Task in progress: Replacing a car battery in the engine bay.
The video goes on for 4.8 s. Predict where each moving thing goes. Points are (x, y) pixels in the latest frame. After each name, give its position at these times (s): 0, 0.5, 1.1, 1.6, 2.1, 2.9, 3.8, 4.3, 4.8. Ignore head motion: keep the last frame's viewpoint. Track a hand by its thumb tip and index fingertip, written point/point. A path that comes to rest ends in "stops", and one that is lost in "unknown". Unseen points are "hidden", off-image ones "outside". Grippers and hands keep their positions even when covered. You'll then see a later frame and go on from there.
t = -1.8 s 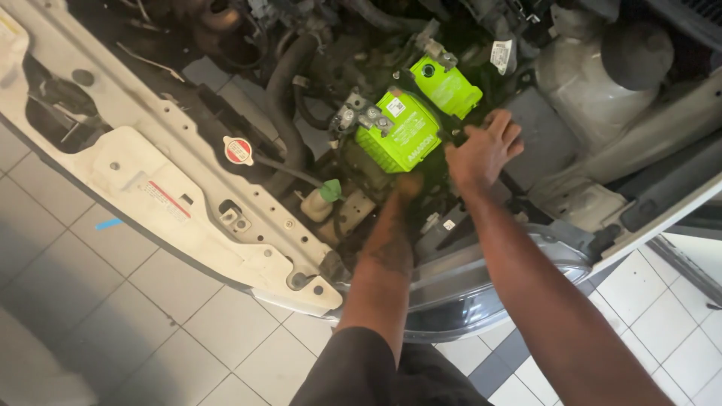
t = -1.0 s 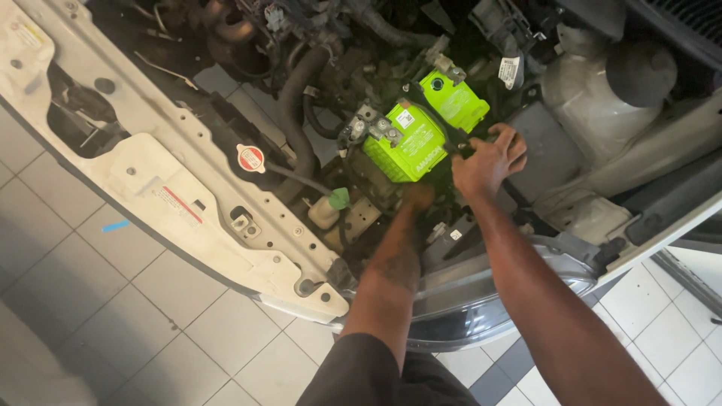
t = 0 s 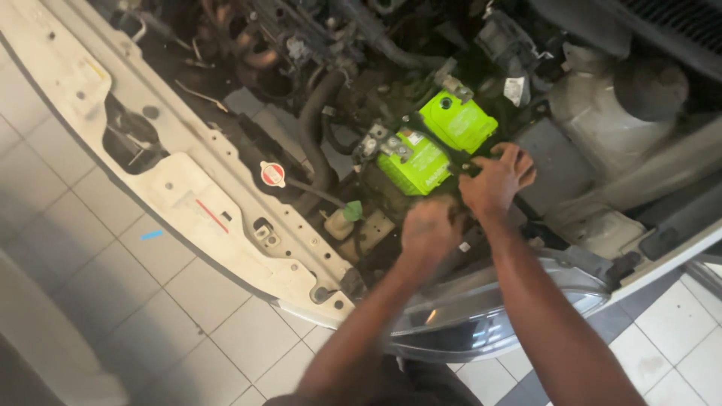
black battery hold-down bracket: (437, 143) (451, 149) (452, 144) (450, 152) stops
left hand: (454, 210)/(449, 201) (465, 169)/(454, 123) (469, 164)/(458, 127) (466, 173)/(454, 131) (470, 173)/(457, 132) (459, 177)/(458, 143) (470, 179)/(458, 140) (458, 175)/(457, 140) (457, 175)/(455, 142)
right hand: (465, 177)/(473, 168) (472, 176)/(479, 168) (475, 196)/(488, 171) (472, 204)/(478, 179) (474, 201)/(485, 177) (475, 184)/(473, 179) (477, 206)/(478, 185) (473, 202)/(479, 182) (472, 199)/(482, 183)

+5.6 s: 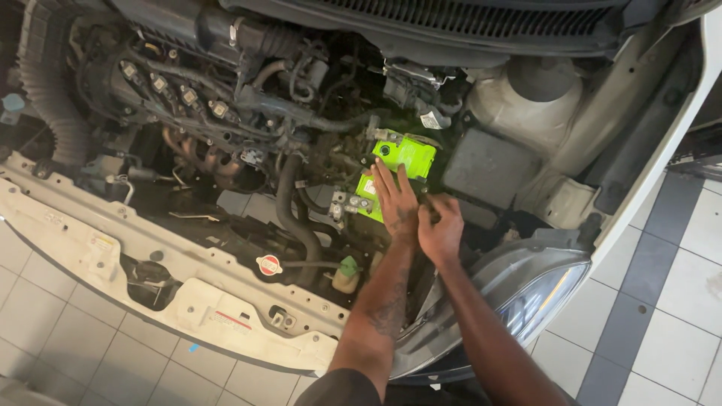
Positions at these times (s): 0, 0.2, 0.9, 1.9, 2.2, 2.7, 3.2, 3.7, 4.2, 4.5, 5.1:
black battery hold-down bracket: (397, 178) (396, 178) (397, 173) (398, 168) (399, 162) (392, 167) (392, 169) (391, 167) (389, 164) stops
left hand: (405, 187)/(398, 163) (405, 188)/(397, 163) (421, 187)/(400, 159) (424, 183)/(401, 158) (425, 178)/(399, 151) (422, 183)/(395, 153) (421, 181)/(392, 154) (415, 184)/(393, 154) (410, 176)/(389, 150) stops
right hand: (425, 206)/(430, 194) (424, 205)/(431, 192) (431, 191)/(430, 178) (435, 188)/(428, 174) (430, 183)/(424, 172) (426, 185)/(421, 175) (426, 186)/(418, 177) (424, 186)/(420, 176) (421, 181)/(417, 173) stops

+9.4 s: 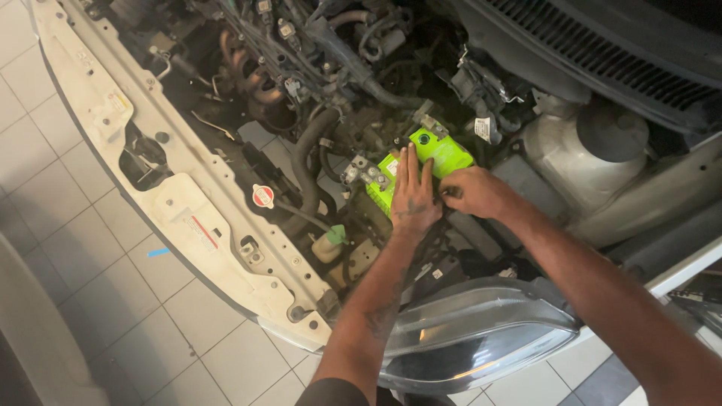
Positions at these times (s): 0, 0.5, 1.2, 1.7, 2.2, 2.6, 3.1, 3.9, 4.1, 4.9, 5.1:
black battery hold-down bracket: (422, 169) (422, 185) (494, 115) stops
left hand: (438, 199)/(430, 156) (449, 216)/(427, 165) outside outside outside outside (593, 315)/(581, 293) (476, 79)/(479, 63) (473, 77)/(469, 61) outside outside
right hand: (445, 198)/(443, 188) (537, 242)/(547, 219) outside outside outside outside unknown

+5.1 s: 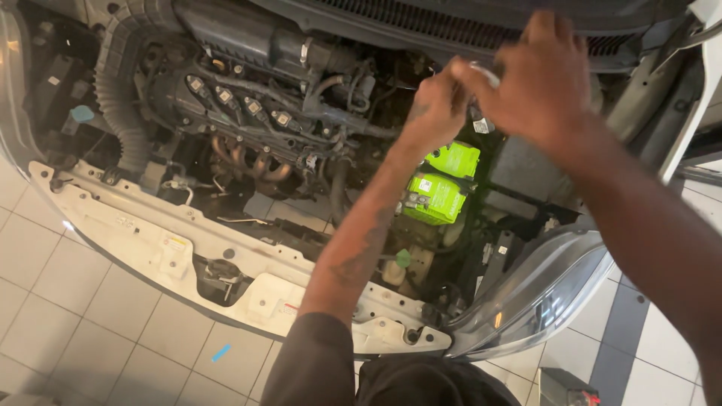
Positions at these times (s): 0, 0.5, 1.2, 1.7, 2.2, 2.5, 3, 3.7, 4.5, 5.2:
long L-shaped socket wrench: (463, 90) (460, 95) (455, 95) (451, 95) (465, 97) (451, 93) (461, 92) (465, 84) (451, 94) (450, 112)
left hand: (472, 82)/(473, 69) (464, 84)/(466, 73) (474, 89)/(487, 91) (466, 90)/(472, 88) (477, 101)/(476, 92) (471, 94)/(468, 97) (472, 102)/(473, 94) (470, 101)/(468, 102) (461, 98)/(454, 100) (478, 130)/(473, 119)
right hand: (462, 80)/(496, 74) (448, 86)/(473, 85) (423, 110)/(435, 90) (449, 85)/(469, 80) (447, 86)/(464, 84) (444, 83)/(465, 75) (445, 106)/(463, 93) (431, 102)/(450, 90) (444, 99)/(465, 81) (447, 103)/(448, 81)

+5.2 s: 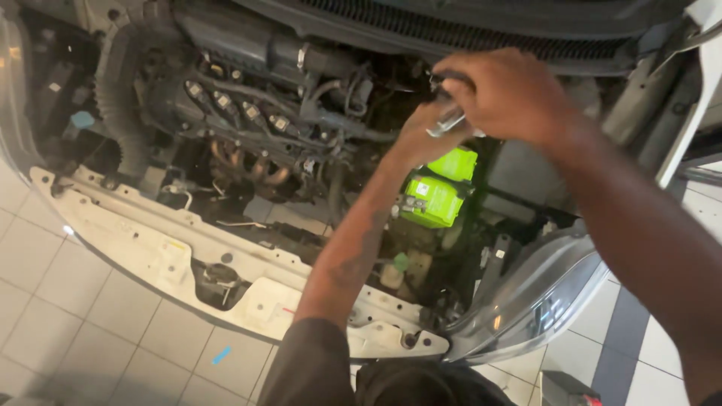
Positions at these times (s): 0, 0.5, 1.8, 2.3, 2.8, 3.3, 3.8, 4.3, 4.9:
long L-shaped socket wrench: (442, 107) (437, 130) (444, 82) (476, 81) (474, 86) (473, 84) (476, 100) (452, 94) (451, 107)
left hand: (471, 125)/(465, 114) (433, 167)/(426, 150) (461, 74)/(454, 69) (522, 75)/(506, 55) (531, 71)/(500, 75) (530, 76)/(489, 83) (470, 58)/(478, 87) (444, 69)/(452, 103) (448, 80)/(461, 99)
right hand: (441, 95)/(441, 74) (413, 126)/(437, 106) (485, 34)/(494, 40) (430, 178)/(439, 164) (429, 178)/(437, 165) (433, 175)/(442, 160) (463, 115)/(486, 141) (458, 84)/(486, 76) (442, 122)/(461, 116)

